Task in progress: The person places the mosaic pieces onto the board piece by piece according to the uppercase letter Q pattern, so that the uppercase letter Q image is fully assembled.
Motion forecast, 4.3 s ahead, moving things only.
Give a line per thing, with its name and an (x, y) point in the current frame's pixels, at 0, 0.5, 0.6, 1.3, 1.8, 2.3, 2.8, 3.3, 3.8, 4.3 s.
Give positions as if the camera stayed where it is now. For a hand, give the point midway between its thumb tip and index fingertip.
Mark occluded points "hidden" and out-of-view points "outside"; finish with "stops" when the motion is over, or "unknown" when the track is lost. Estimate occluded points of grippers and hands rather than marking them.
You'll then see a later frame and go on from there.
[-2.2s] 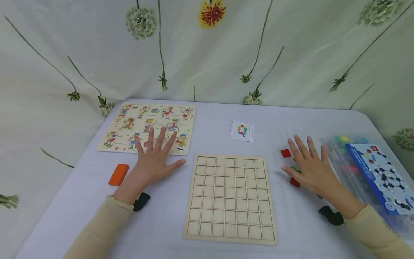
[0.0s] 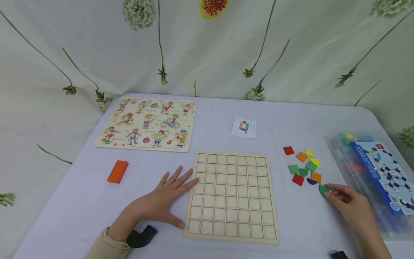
green quarter-circle tile: (323, 190) (323, 190) (323, 189) (311, 181) (266, 165) (237, 175) (224, 187) (221, 194) (222, 196) (222, 200)
right hand: (317, 188) (316, 190) (316, 190) (303, 177) (258, 163) (230, 172) (217, 184) (212, 190) (212, 193) (212, 197)

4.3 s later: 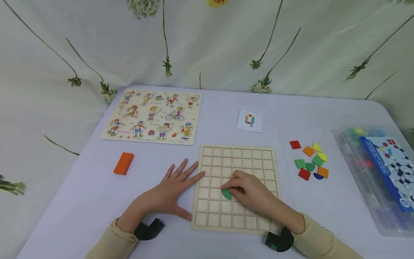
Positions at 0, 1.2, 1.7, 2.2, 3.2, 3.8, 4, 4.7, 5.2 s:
green square tile: (300, 163) (300, 163) (300, 164) (302, 163) (273, 164) (249, 182) stops
right hand: (217, 189) (298, 157) (290, 163) (291, 163) (267, 163) (242, 180) (242, 181) (292, 156) (298, 171)

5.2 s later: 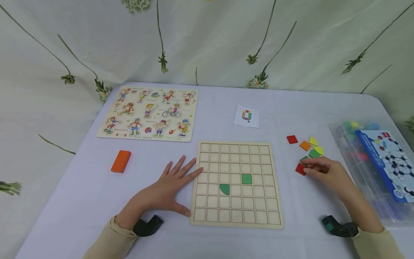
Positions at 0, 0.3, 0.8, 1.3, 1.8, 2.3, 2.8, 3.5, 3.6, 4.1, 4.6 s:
red square tile: (301, 169) (299, 169) (297, 167) (247, 174) (236, 188) stops
right hand: (295, 166) (292, 168) (290, 165) (245, 173) (231, 186) (230, 186) (257, 163) (298, 155) (296, 156) (291, 159) (297, 160)

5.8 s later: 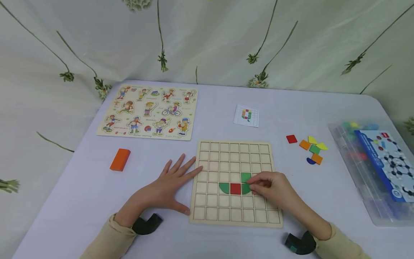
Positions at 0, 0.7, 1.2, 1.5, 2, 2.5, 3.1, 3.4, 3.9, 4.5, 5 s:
red square tile: (292, 139) (292, 139) (292, 139) (292, 139) (293, 140) (272, 139) (237, 153) (235, 156) stops
right hand: (240, 186) (247, 178) (285, 138) (284, 138) (283, 141) (266, 137) (231, 150) (229, 153) (233, 150) (305, 144) (308, 148)

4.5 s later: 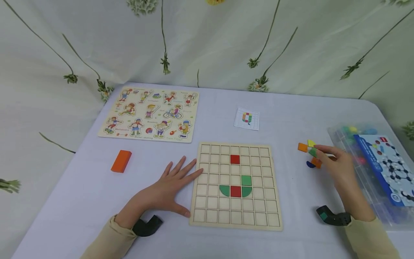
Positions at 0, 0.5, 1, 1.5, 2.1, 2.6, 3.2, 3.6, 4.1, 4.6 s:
green square tile: (313, 153) (314, 152) (314, 153) (301, 143) (247, 166) (245, 170) stops
orange square tile: (316, 163) (316, 163) (316, 163) (316, 163) (316, 163) (316, 163) (315, 162) (314, 162) (315, 162) (287, 154)
right hand: (305, 148) (307, 152) (306, 152) (293, 142) (242, 163) (240, 166) (267, 155) (305, 161) (305, 164) (278, 153)

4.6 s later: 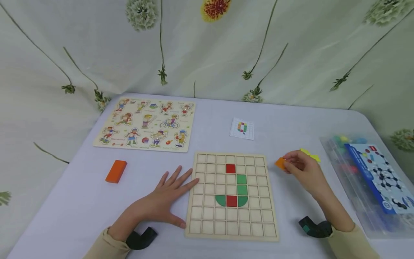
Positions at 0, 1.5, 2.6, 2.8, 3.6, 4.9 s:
orange square tile: (281, 163) (221, 189) stops
orange square tile: (297, 156) (297, 156) (297, 156) (296, 156) (299, 157) (221, 177)
right hand: (273, 162) (215, 186) (291, 152) (289, 154) (292, 153) (215, 174)

